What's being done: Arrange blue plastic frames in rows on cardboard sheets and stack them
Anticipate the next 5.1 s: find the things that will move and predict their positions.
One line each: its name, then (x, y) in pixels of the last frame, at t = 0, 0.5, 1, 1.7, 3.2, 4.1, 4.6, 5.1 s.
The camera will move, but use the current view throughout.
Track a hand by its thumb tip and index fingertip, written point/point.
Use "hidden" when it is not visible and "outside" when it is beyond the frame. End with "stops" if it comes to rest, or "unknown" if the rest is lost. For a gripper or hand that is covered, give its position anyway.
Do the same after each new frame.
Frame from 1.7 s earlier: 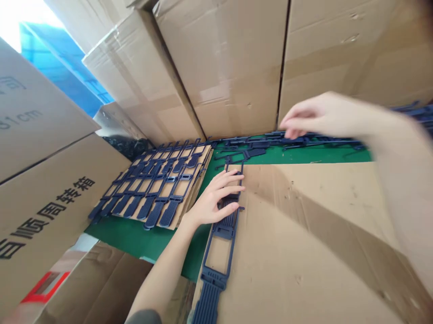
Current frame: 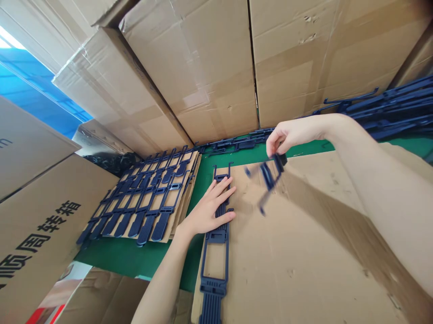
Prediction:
blue plastic frame with ribbed paddle: (271, 173) (282, 188) (284, 168) (265, 150) (251, 176) (247, 179) (254, 192) (243, 195)
right hand: (273, 157)/(271, 157) (276, 174)/(276, 164) (264, 163)/(271, 159) (244, 149)/(241, 158) (259, 179)/(262, 182) (246, 187)/(247, 179) (255, 212)/(260, 200) (243, 208)/(246, 201)

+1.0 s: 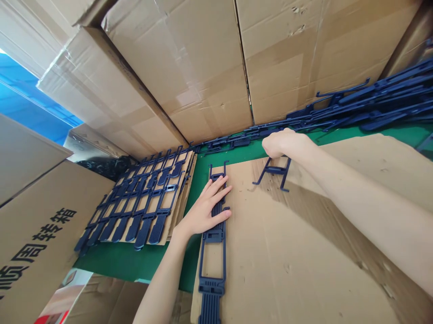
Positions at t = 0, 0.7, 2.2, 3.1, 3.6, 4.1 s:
blue plastic frame with ribbed paddle: (278, 164) (256, 148) (245, 174) (242, 177) (249, 190) (238, 194)
right hand: (260, 160)/(266, 155) (236, 148)/(234, 157) (254, 176)/(257, 179) (242, 185)/(243, 177) (250, 211)/(255, 197) (239, 206)/(242, 199)

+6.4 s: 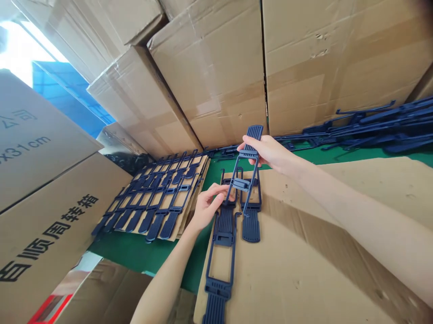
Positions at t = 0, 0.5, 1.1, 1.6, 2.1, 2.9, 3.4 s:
blue plastic frame with ribbed paddle: (247, 162) (243, 159) (250, 236) (249, 244) (265, 248) (261, 303) (254, 286)
left hand: (223, 195)/(230, 188) (223, 192)/(228, 188) (220, 194)/(223, 190) (224, 196)/(225, 187) (222, 193)/(230, 193) (227, 196)/(234, 196) (236, 207)/(241, 208)
right hand: (243, 138)/(239, 150) (231, 147)/(229, 145) (235, 197)/(225, 196) (241, 194)/(239, 197) (265, 191)/(269, 192) (261, 227)/(265, 228) (263, 223)/(266, 222)

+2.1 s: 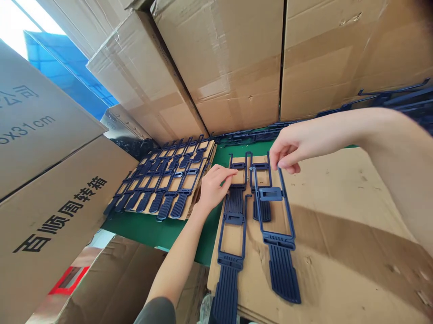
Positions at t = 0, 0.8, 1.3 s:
blue plastic frame with ribbed paddle: (276, 225) (272, 273) (264, 259)
left hand: (232, 175)/(239, 175) (237, 177)/(244, 178) (246, 188)/(251, 189)
right hand: (279, 171)/(282, 173) (273, 206)/(276, 207) (273, 203)/(276, 202)

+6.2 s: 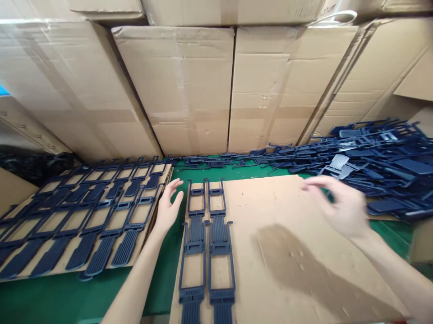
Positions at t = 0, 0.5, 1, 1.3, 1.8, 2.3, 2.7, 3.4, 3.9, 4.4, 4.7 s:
blue plastic frame with ribbed paddle: hidden hidden (230, 163) (236, 129) (230, 163) (272, 175) (243, 199) (248, 199) (265, 189) (256, 193) (261, 195)
left hand: (183, 191)/(180, 179) (188, 188)/(186, 180) (194, 194)/(186, 180) (194, 195)/(188, 181) (195, 194)/(189, 181) (195, 194)/(190, 182) (195, 194)/(191, 183) stops
right hand: (290, 186)/(285, 185) (219, 167)/(219, 163) (226, 163)/(225, 163) (251, 138)/(246, 139) (246, 162)/(242, 165) (259, 170)/(258, 170) (248, 186)/(253, 184) (246, 186)/(237, 185) (238, 176)/(240, 180) (238, 178)/(234, 178) (246, 178)/(242, 178)

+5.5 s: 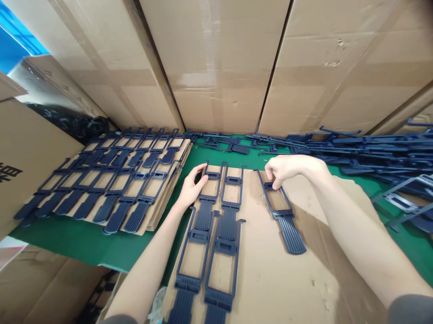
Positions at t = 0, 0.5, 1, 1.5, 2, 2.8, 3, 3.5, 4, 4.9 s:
blue plastic frame with ribbed paddle: (279, 206) (268, 198) (261, 200) stops
blue plastic frame with ribbed paddle: hidden hidden hidden hidden (280, 156) (305, 111) (320, 128) (289, 237) (264, 272) (261, 280)
right hand: (277, 188)/(274, 181) (268, 182)/(274, 179) (262, 184)/(268, 180) (272, 166)/(275, 166) (276, 161)/(272, 152) (317, 101)/(322, 92) (325, 89)/(323, 84) (287, 188)/(287, 194) (266, 234)/(274, 239) (269, 251)/(266, 241)

